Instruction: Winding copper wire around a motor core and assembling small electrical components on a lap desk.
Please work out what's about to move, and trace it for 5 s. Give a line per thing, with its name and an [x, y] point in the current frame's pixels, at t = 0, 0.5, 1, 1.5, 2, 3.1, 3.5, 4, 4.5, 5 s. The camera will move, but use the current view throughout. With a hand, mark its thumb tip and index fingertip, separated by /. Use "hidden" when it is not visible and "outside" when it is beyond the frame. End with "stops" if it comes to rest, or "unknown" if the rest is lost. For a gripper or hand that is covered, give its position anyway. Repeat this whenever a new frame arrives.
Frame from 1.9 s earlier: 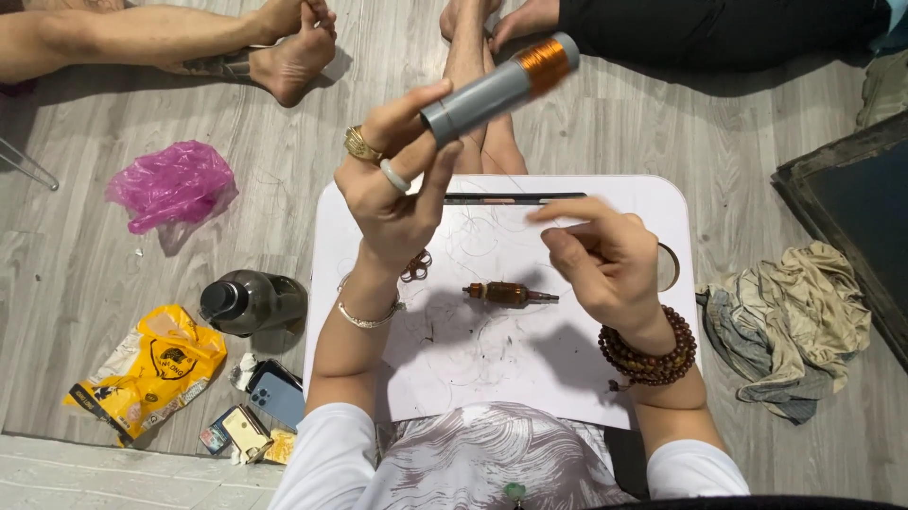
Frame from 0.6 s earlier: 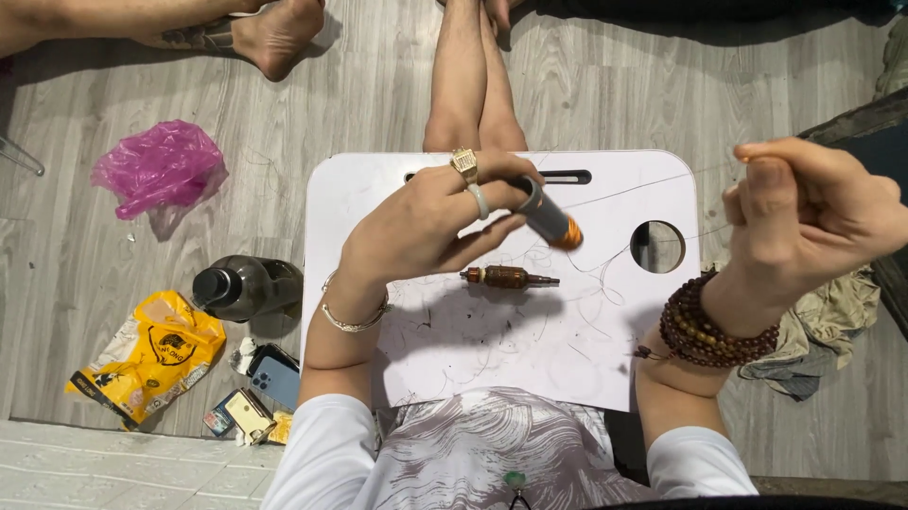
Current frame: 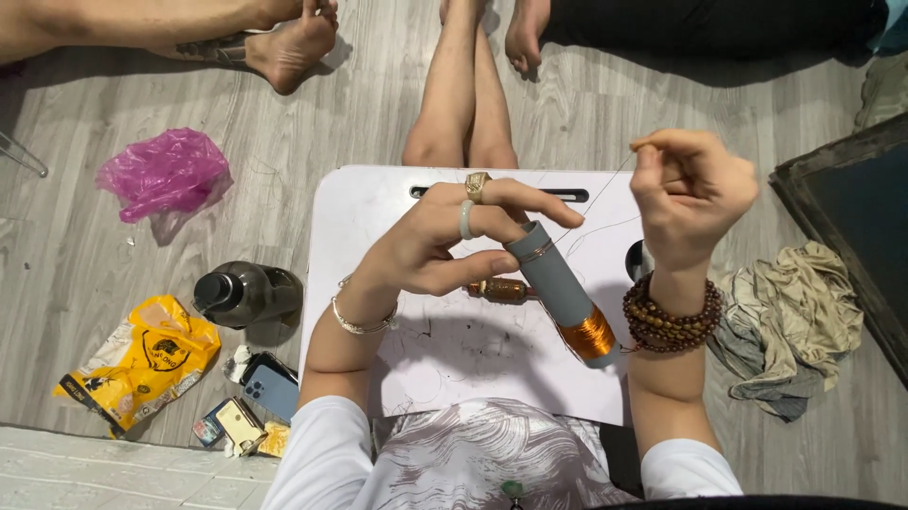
gray plastic tube wound with copper wire: [565, 295] [522, 254] [480, 206] [575, 210] [596, 210] [603, 176] [616, 179] [608, 162] [605, 159] [594, 174]
left hand: [514, 266]/[519, 264] [453, 221]/[473, 217] [400, 184]/[421, 174] [503, 206]/[519, 198] [553, 232]/[550, 224] [530, 201]/[543, 185] [545, 208]/[558, 192] [537, 205]/[545, 195] [538, 199]/[549, 178] [536, 207]/[547, 193]
right hand: [642, 147]/[641, 142] [596, 139]/[589, 142] [585, 126]/[576, 125] [589, 175]/[593, 113] [560, 254]/[584, 224] [548, 222]/[559, 179] [542, 198]/[554, 162] [558, 242]/[553, 204] [565, 238]/[543, 202] [705, 158]/[674, 108]

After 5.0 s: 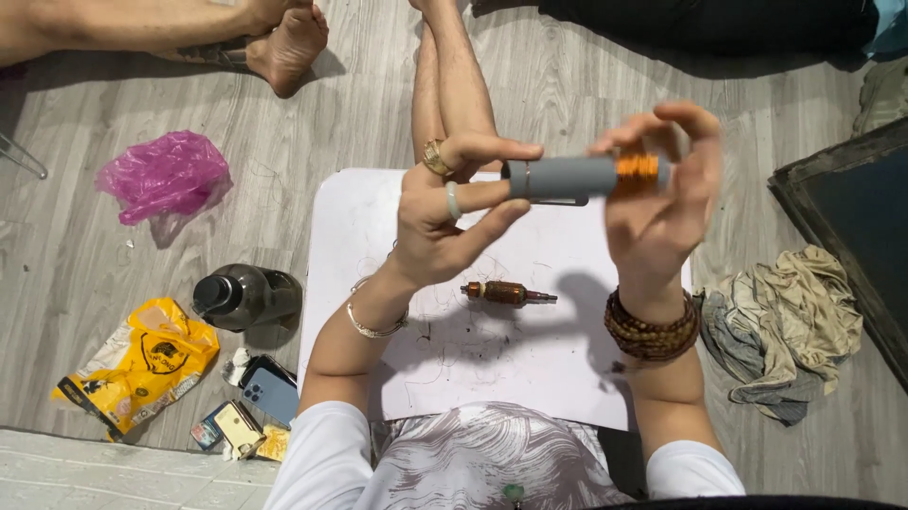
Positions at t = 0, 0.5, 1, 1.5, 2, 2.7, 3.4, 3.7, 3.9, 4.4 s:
gray plastic tube wound with copper wire: [585, 177] [565, 265] [553, 242] [554, 244] [548, 243] [546, 245] [518, 152] [510, 184] [511, 162] [491, 170]
left hand: [529, 211]/[538, 197] [516, 257]/[528, 253] [502, 245]/[504, 241] [507, 242]/[512, 237] [488, 237]/[502, 234] [503, 237]/[508, 238] [478, 166]/[481, 160] [457, 188]/[461, 177] [467, 175]/[469, 167] [441, 173]/[445, 161]
right hand: [694, 160]/[663, 111] [524, 239]/[498, 197] [737, 370]/[750, 381] outside [531, 410]/[496, 412] [576, 210]/[542, 200] [612, 219]/[604, 203] [593, 187]/[579, 186] [676, 130]/[659, 135] [691, 147]/[675, 149]

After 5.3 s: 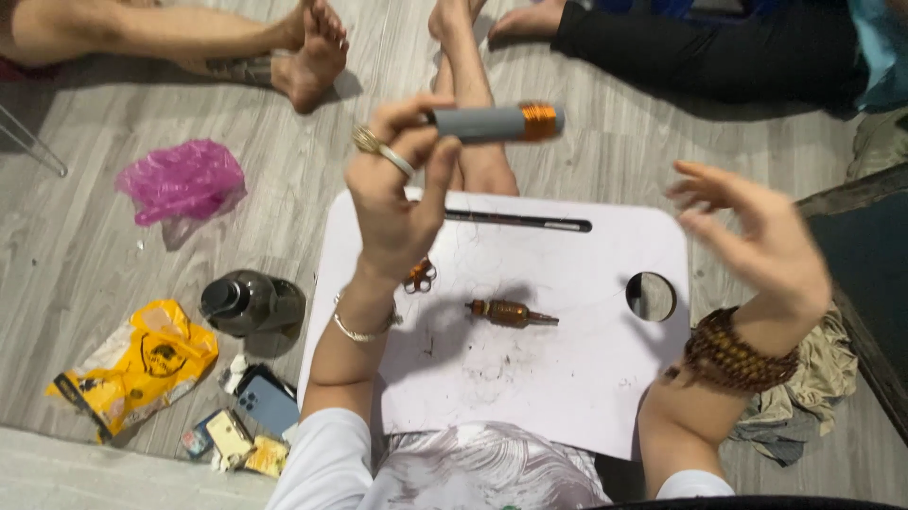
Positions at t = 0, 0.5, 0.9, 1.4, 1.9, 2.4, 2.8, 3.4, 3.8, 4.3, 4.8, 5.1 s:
gray plastic tube wound with copper wire: [497, 123] [562, 163] [581, 171] [575, 171] [559, 153] [558, 172] [604, 288] [587, 193] [594, 214] [595, 279] [604, 277] [566, 167]
left hand: [460, 138]/[462, 129] [526, 181]/[526, 176] [529, 179]/[543, 178] [536, 194]/[542, 184] [533, 173]/[532, 163] [533, 194]/[534, 186] [560, 282]/[567, 272] [548, 215]/[547, 208] [563, 230]/[559, 232] [558, 291]/[555, 282] [550, 284]/[549, 272] [526, 196]/[529, 188]
right hand: [688, 213]/[680, 160] [533, 222]/[523, 190] [592, 194]/[619, 186] [604, 175]/[653, 151] [600, 185]/[625, 179] [633, 221]/[644, 227] [621, 188]/[626, 186] [574, 261]/[565, 260] [608, 241]/[601, 246] [612, 233]/[621, 228] [557, 229]/[559, 230] [533, 234]/[529, 238]

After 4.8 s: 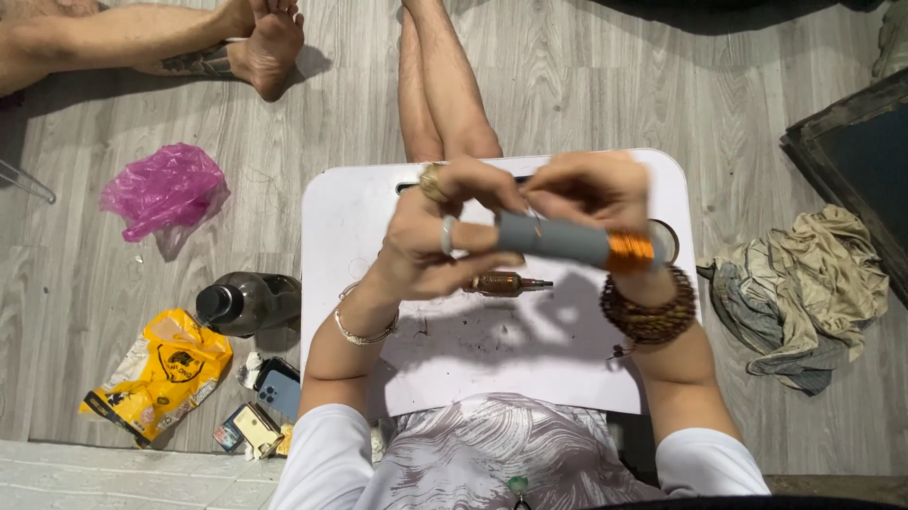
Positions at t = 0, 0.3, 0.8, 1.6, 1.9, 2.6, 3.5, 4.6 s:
gray plastic tube wound with copper wire: [579, 244] [525, 125] [574, 281] [530, 229] [537, 267] [488, 128] [535, 265] [537, 234]
left hand: [521, 259]/[519, 246] [486, 164]/[487, 155] [519, 275]/[520, 266] [508, 235]/[507, 222] [495, 264]/[493, 253] [439, 170]/[443, 158] [474, 251]/[476, 242] [486, 228]/[480, 218]
right hand: [528, 194]/[530, 196] [500, 205]/[495, 210] [571, 163]/[573, 174] [622, 165]/[621, 158] [572, 156]/[571, 162] [511, 176]/[519, 146] [565, 157]/[565, 164] [545, 166]/[551, 174]

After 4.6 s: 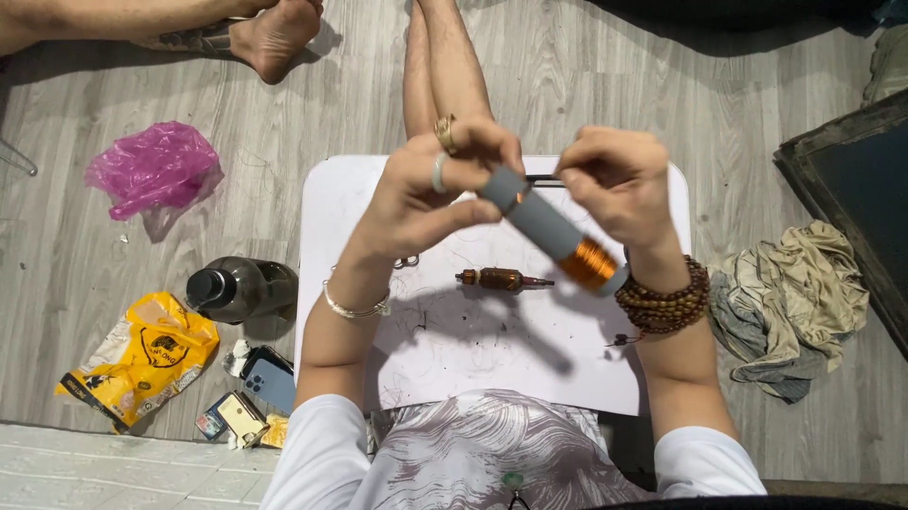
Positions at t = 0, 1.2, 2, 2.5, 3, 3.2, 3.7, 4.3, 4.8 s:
gray plastic tube wound with copper wire: [553, 232] [562, 244] [535, 193] [492, 248] [481, 233] [492, 242] [487, 249] [491, 241] [497, 242]
left hand: [502, 222]/[497, 213] [518, 218]/[532, 215] [524, 191]/[520, 179] [496, 220]/[494, 226] [476, 197]/[477, 203] [491, 206]/[489, 212] [486, 219]/[483, 224] [493, 218]/[488, 221] [498, 218]/[494, 224]
right hand: [559, 167]/[563, 175] [521, 197]/[526, 206] [599, 182]/[600, 192] [576, 205]/[576, 211] [582, 196]/[568, 190] [559, 210]/[552, 205] [584, 187]/[576, 185] [582, 202]/[570, 180] [557, 217]/[570, 194]

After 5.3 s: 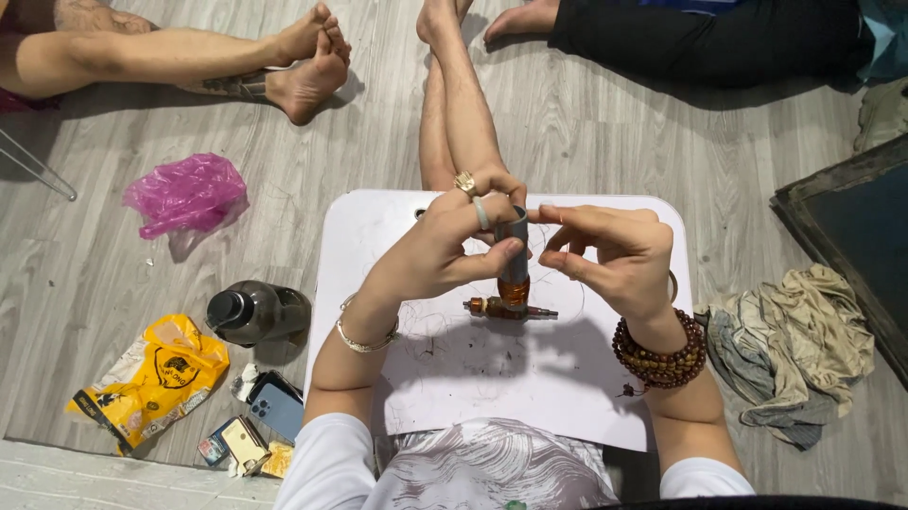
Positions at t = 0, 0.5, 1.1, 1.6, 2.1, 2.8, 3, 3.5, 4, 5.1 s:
gray plastic tube wound with copper wire: [514, 264] [516, 251] [512, 234] [520, 231] [587, 197] [574, 189] [542, 217] [539, 224] [527, 213] [539, 202]
left hand: [520, 241]/[515, 235] [525, 244]/[528, 230] [528, 249]/[531, 193] [545, 268]/[547, 188] [520, 280]/[540, 157] [486, 212]/[480, 186] [523, 233]/[515, 181] [545, 236]/[549, 204] [533, 225]/[541, 189] [526, 213]/[544, 162]
right hand: [544, 255]/[549, 208] [539, 249]/[542, 215] [535, 247]/[538, 208] [538, 241]/[535, 208] [603, 212]/[628, 179] [592, 213]/[623, 170] [559, 237]/[577, 192] [555, 236]/[576, 185] [539, 237]/[543, 224] [556, 217]/[559, 219]

